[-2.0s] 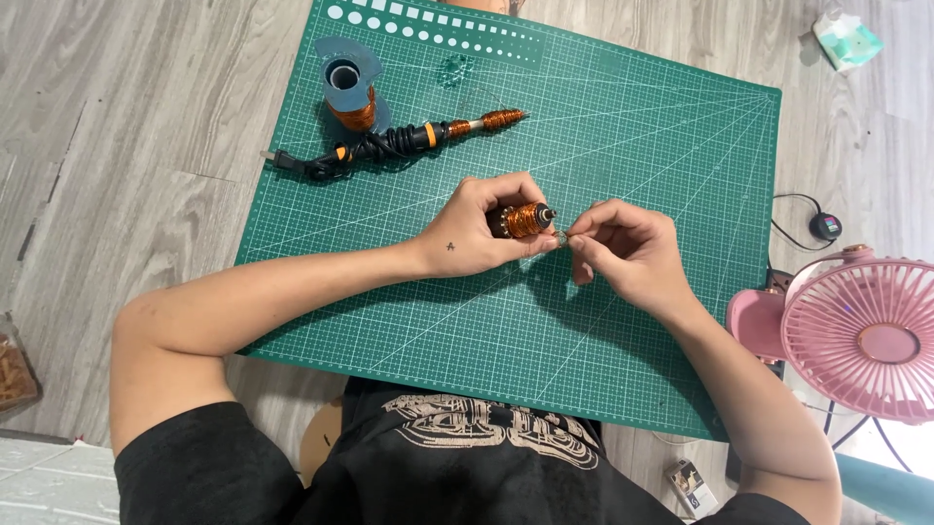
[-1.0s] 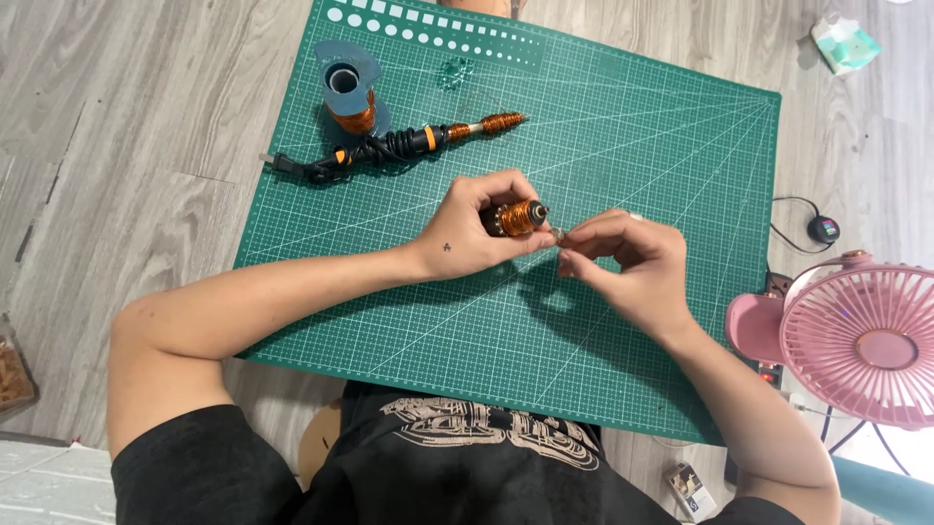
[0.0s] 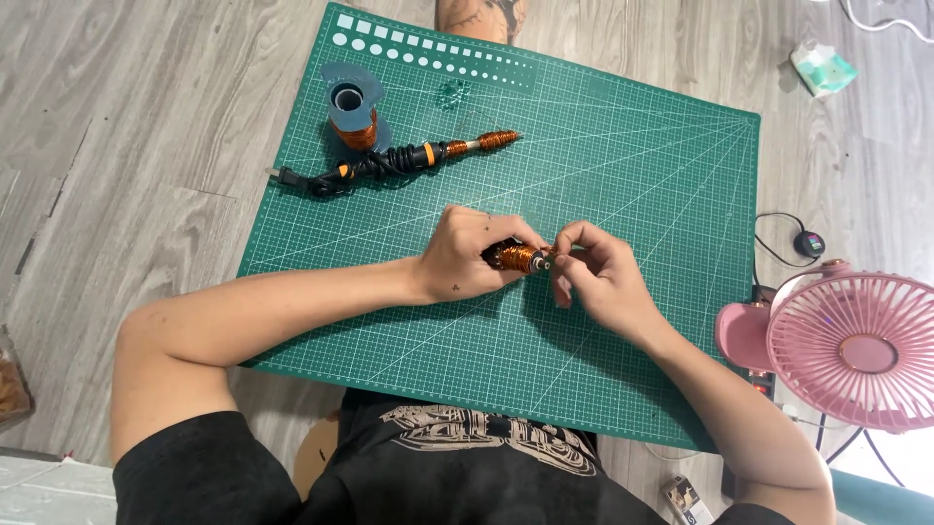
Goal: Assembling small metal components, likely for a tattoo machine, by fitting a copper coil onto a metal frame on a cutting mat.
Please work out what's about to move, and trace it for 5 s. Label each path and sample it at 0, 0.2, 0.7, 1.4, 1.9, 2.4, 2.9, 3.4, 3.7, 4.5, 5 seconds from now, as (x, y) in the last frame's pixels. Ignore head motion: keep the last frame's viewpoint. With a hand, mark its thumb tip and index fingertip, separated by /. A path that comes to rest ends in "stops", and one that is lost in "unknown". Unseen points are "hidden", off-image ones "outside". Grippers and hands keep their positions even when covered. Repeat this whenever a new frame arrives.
copper-wound motor armature: (517, 258) (518, 266) (516, 250) (517, 252) (520, 246) (511, 222) (511, 225) (511, 230) (514, 238) (518, 257) (521, 260)
left hand: (541, 257)/(532, 251) (542, 264)/(537, 258) (536, 256)/(534, 243) (534, 257)/(534, 248) (531, 253)/(533, 244) (532, 235)/(529, 222) (533, 237)/(529, 226) (533, 243)/(529, 230) (533, 252)/(531, 237) (521, 268)/(529, 254) (529, 271)/(533, 254)
right hand: (561, 261)/(560, 262) (564, 267)/(557, 273) (559, 263)/(555, 268) (572, 257)/(568, 260) (554, 254)/(556, 257) (575, 232)/(577, 236) (555, 249)/(561, 245) (550, 253)/(559, 258) (557, 243)/(565, 252) (548, 259)/(553, 259) (553, 278)/(562, 286)

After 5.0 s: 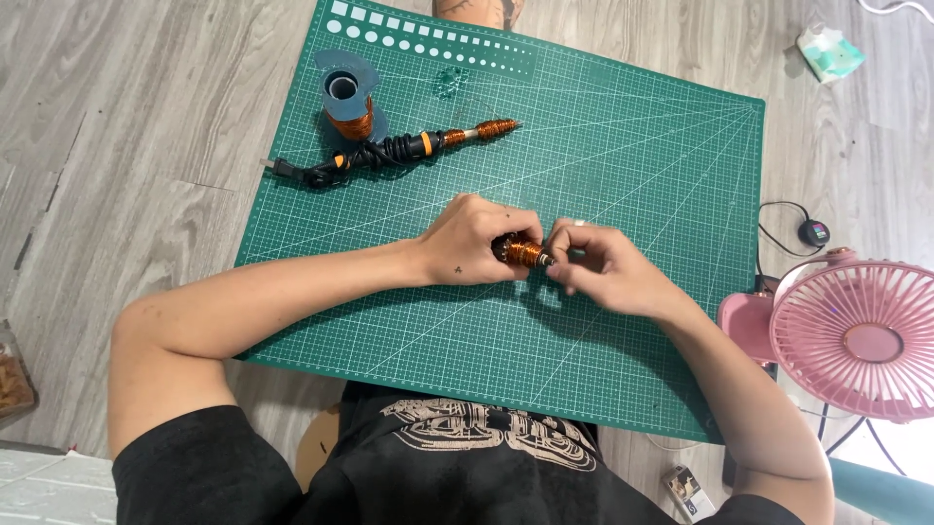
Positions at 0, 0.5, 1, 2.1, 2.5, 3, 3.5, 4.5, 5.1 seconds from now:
copper-wound motor armature: (521, 252) (519, 243) (497, 196) (510, 214) (511, 217) (506, 221) stops
small copper wire coil: hidden hidden hidden (542, 237) (551, 237) stops
left hand: (530, 264)/(533, 246) (523, 256)/(529, 239) (523, 208)/(517, 198) (537, 227)/(527, 217) (541, 234)/(529, 224) (541, 227)/(523, 225) (534, 217)/(514, 220) (544, 231)/(516, 218) (547, 246)/(519, 226)
right hand: (554, 271)/(563, 279) (572, 237)/(576, 217) (554, 244)/(543, 232) (542, 254)/(553, 222) (549, 250)/(562, 213) (564, 243)/(574, 206) (565, 248)/(580, 210) (564, 241)/(567, 226) (555, 239)/(568, 228)

